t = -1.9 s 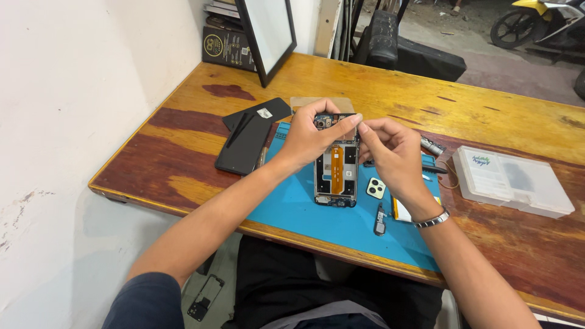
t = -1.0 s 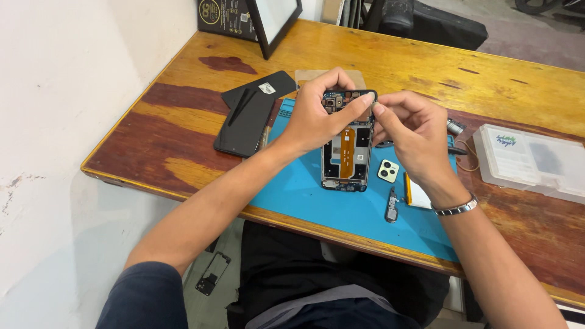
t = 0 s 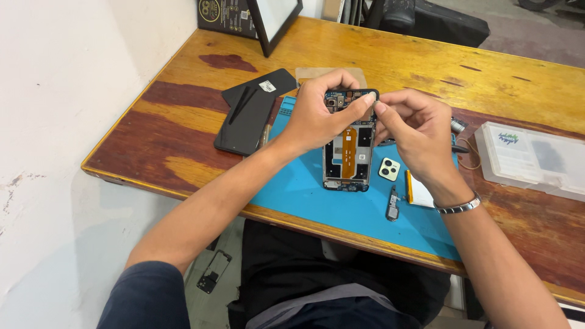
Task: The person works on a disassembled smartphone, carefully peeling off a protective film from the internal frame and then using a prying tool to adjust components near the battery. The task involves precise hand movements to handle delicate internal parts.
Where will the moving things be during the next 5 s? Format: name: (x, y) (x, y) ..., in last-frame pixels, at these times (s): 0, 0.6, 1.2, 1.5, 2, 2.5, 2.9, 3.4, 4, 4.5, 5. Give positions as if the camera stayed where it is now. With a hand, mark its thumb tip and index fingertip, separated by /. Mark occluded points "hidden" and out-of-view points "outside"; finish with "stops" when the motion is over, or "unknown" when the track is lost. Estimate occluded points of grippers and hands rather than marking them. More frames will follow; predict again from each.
opened smartphone frame with orange flex cable: (349, 142) (348, 140) (349, 141) (352, 144) (363, 156) stops
left hand: (371, 100)/(357, 104) (367, 97)/(355, 97) (370, 99)/(358, 100) (373, 103)/(362, 102) (378, 128)/(371, 128) (376, 126)/(369, 127) (380, 127)/(369, 129) (379, 129)/(371, 129) (379, 131)/(369, 129) (377, 129)/(369, 129) (374, 126)/(367, 127)
right hand: (380, 106)/(374, 104) (380, 99)/(374, 100) (380, 100)/(374, 103) (383, 104)/(380, 107) (388, 128)/(385, 129) (387, 129)/(384, 129) (387, 131)/(384, 129) (387, 129)/(383, 128) (387, 130)/(384, 131) (386, 129)/(382, 130) (385, 126)/(379, 126)

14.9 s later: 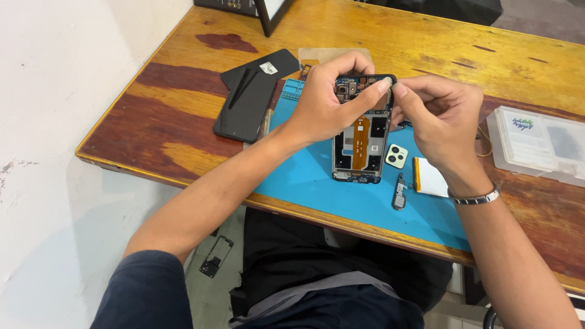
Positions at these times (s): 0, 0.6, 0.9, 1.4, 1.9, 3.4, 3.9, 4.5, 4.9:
left hand: (385, 88)/(369, 91) (384, 88)/(370, 91) (385, 88)/(369, 89) (387, 89)/(372, 90) (384, 86)/(368, 87) (388, 86)/(370, 87) (388, 85)/(372, 88) (385, 85)/(368, 86) (377, 79)/(370, 71)
right hand: (399, 87)/(391, 86) (397, 88)/(391, 87) (399, 88)/(394, 86) (401, 90)/(395, 89) (402, 85)/(394, 85) (401, 89)/(396, 85) (403, 86)/(396, 85) (398, 94)/(390, 85) (381, 108)/(378, 78)

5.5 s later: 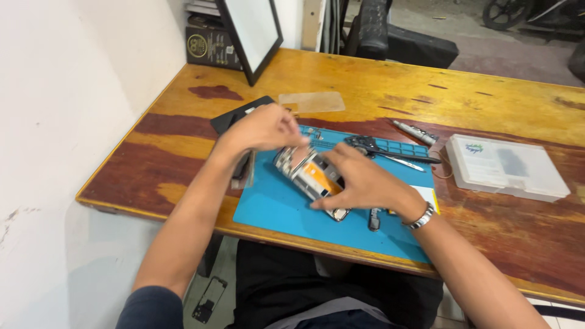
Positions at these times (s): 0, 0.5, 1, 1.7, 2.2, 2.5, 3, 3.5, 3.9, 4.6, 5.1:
opened smartphone frame with orange flex cable: (314, 180) (320, 197) (328, 202) stops
small black-handled cleaning brush: (396, 154) (399, 147) (403, 158) (330, 184) (348, 183) (350, 180) (342, 186) (337, 196) (341, 182) (347, 158) (327, 185)
left hand: (308, 145)/(294, 144) (291, 177)/(275, 173) (319, 158)/(295, 155) (309, 141)/(297, 107) (292, 193)/(300, 122) (280, 196)/(299, 126) (282, 196)/(299, 126) (283, 195)/(301, 126) (282, 195)/(302, 125) (279, 194)/(310, 114) (288, 197)/(321, 128)
right hand: (317, 212)/(322, 157) (379, 149)/(380, 138) (405, 165)/(405, 155) (342, 191)/(340, 185) (358, 189)/(361, 192) (358, 187)/(359, 188) (351, 195)/(350, 195) (346, 200)/(347, 201) (347, 188)/(348, 189) (345, 185)/(348, 174) (327, 220)/(333, 178)

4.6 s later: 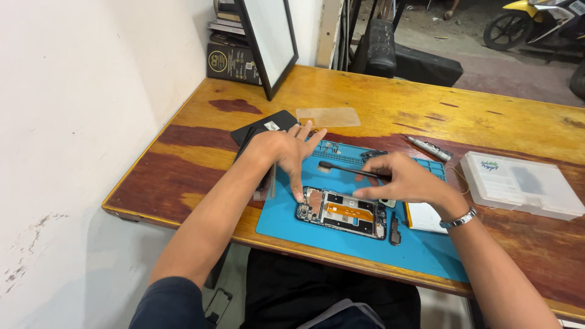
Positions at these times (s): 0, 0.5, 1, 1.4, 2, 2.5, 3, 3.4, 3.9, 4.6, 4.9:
opened smartphone frame with orange flex cable: (341, 213) (342, 211) (359, 158) (339, 153) (340, 153) (341, 153) (345, 154) (347, 155) stops
small black-handled cleaning brush: (360, 173) (341, 198) (360, 171) (382, 159) (374, 152) (372, 154) (376, 152) (380, 152) stops
left hand: (293, 206)/(322, 129) (301, 209)/(333, 143) (356, 145)/(353, 160) (350, 123)/(346, 114) (355, 124)/(355, 110) (355, 122)/(355, 114) (357, 129)/(366, 107) (353, 134)/(366, 117) (359, 132)/(369, 118) (362, 132)/(371, 127) (362, 136)/(368, 126)
right hand: (357, 199)/(360, 187) (340, 231)/(345, 191) (361, 183)/(366, 139) (363, 160)/(361, 142) (361, 156)/(356, 156) (364, 156)/(360, 155) (367, 154)/(361, 143) (368, 152)/(364, 146) (371, 154)/(369, 148) stops

